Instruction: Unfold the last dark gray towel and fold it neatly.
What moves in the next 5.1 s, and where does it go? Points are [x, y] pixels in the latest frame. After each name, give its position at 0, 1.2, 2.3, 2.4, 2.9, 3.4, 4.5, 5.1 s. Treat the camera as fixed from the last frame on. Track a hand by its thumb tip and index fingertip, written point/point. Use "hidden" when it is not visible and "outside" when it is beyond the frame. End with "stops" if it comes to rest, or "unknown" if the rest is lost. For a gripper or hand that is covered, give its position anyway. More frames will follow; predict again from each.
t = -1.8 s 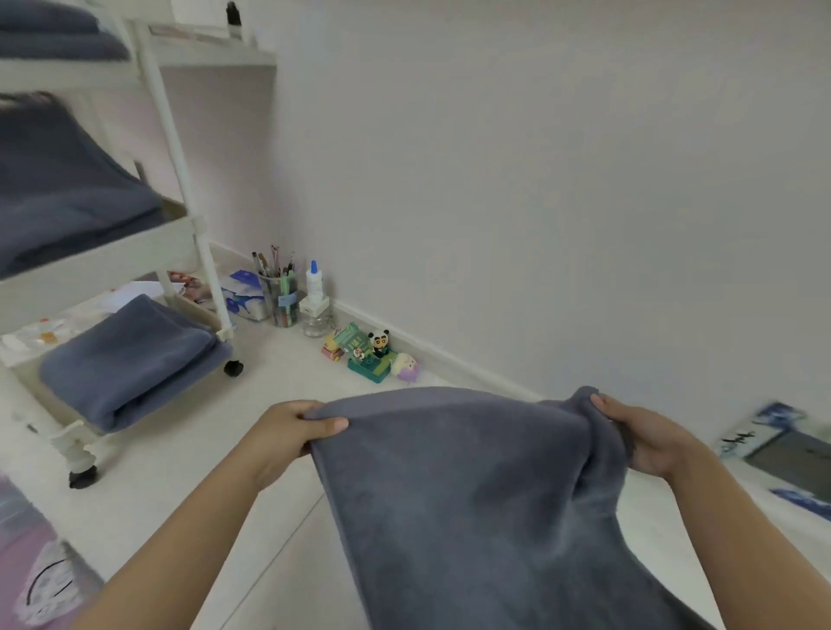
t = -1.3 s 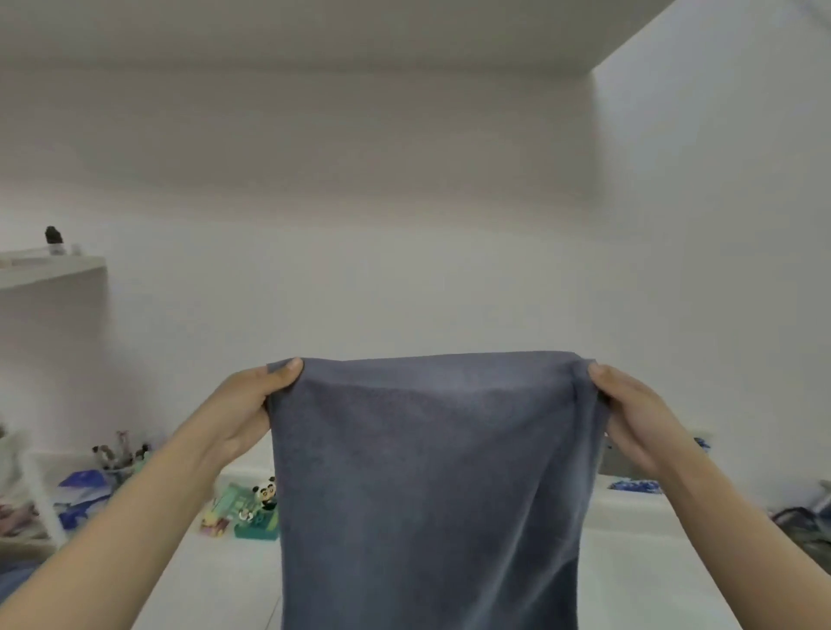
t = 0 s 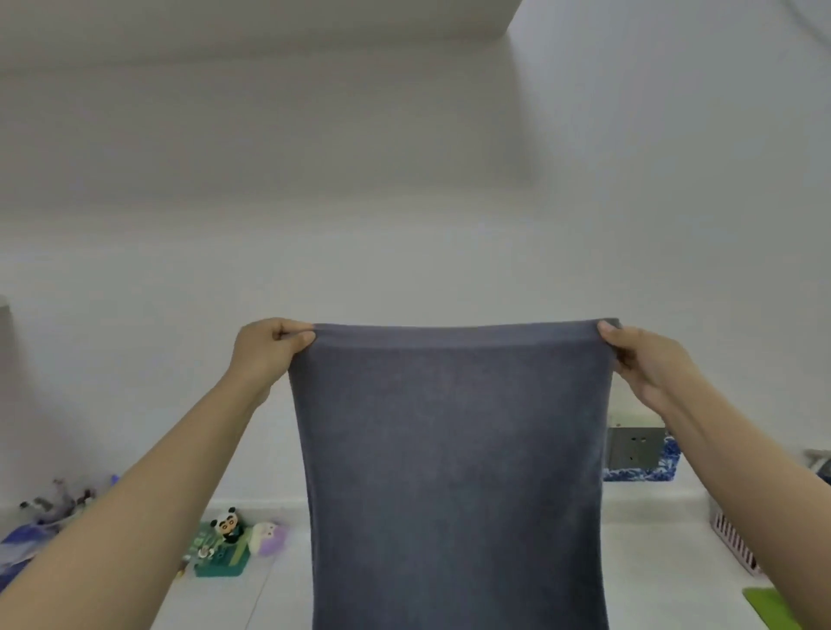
dark gray towel: [454, 487] outside outside outside outside outside outside outside
left hand: [311, 335]/[315, 329] outside outside outside outside outside outside outside
right hand: [596, 325]/[598, 327] outside outside outside outside outside outside outside

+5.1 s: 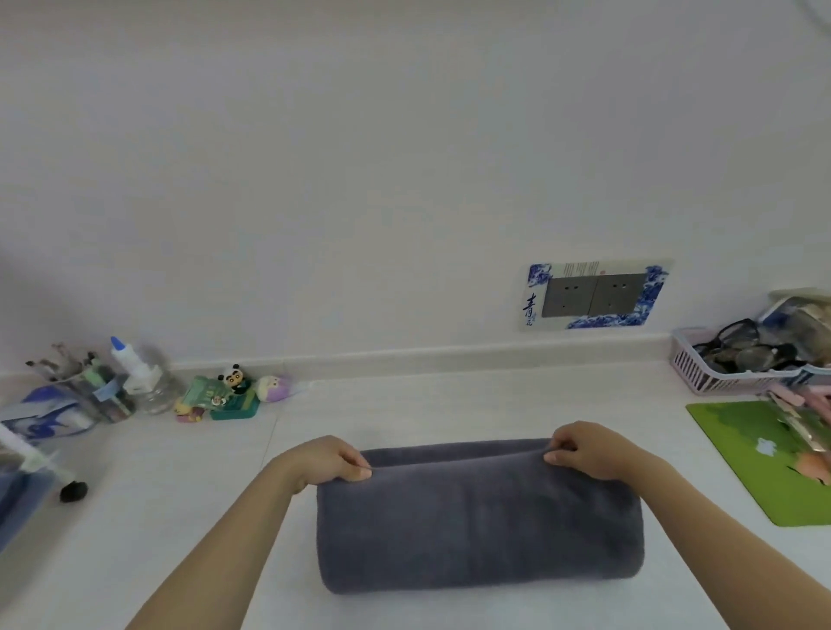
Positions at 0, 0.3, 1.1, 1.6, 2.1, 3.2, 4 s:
dark gray towel: [478, 517] [472, 495] [455, 421] [432, 461] [437, 480] [497, 468] [514, 472]
left hand: [369, 473]/[373, 476] [378, 444]/[368, 453] [362, 374]/[357, 397] [353, 473]/[347, 496] [389, 485]/[382, 465] [509, 406]/[465, 373] [514, 458]/[502, 426]
right hand: [543, 453]/[550, 459] [517, 437]/[525, 432] [516, 369]/[522, 379] [504, 478]/[519, 483] [470, 474]/[479, 449] [567, 439]/[541, 452] [551, 452]/[567, 433]

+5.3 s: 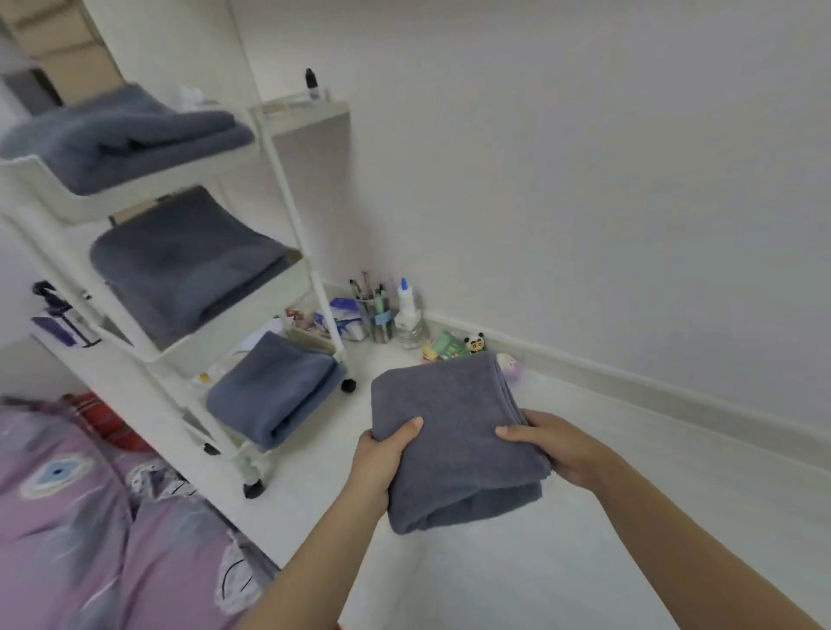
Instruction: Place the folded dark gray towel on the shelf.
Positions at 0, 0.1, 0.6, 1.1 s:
dark gray towel: [454, 439] [402, 419] [285, 371] [271, 364]
left hand: [424, 413]/[403, 423] [368, 397]/[349, 406] [247, 368]/[206, 358] [223, 368]/[191, 373]
right hand: [488, 429]/[483, 418] [434, 406]/[433, 397] [314, 335]/[309, 335] [289, 323]/[286, 320]

